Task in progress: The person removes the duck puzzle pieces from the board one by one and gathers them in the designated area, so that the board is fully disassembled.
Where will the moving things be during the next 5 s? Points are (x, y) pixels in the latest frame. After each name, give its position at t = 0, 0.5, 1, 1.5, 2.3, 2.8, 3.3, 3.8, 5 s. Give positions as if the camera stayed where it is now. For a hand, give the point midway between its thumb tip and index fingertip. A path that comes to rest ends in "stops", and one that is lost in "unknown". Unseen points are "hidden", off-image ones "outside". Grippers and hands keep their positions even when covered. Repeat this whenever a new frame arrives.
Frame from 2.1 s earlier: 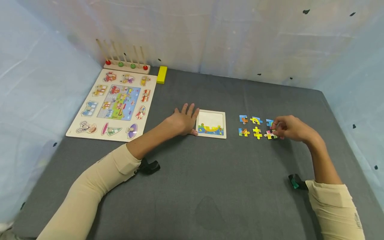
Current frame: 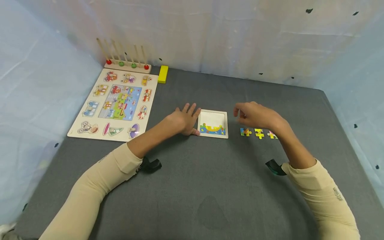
green and blue corner jigsaw piece: (203, 129) (203, 129) (204, 128) (203, 127) (204, 125) (231, 127) (247, 145) stops
right hand: (233, 119) (209, 124) (203, 131) (204, 129) (204, 124) (231, 122) (246, 140) (246, 147) (223, 129)

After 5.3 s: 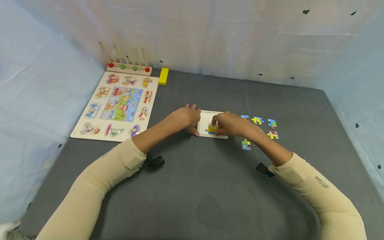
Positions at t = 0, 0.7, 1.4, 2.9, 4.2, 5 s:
yellow jigsaw piece with blue edge: (212, 130) (212, 129) (215, 127) (262, 146) stops
right hand: (212, 131) (213, 130) (218, 125) (262, 146) (253, 131) (220, 133)

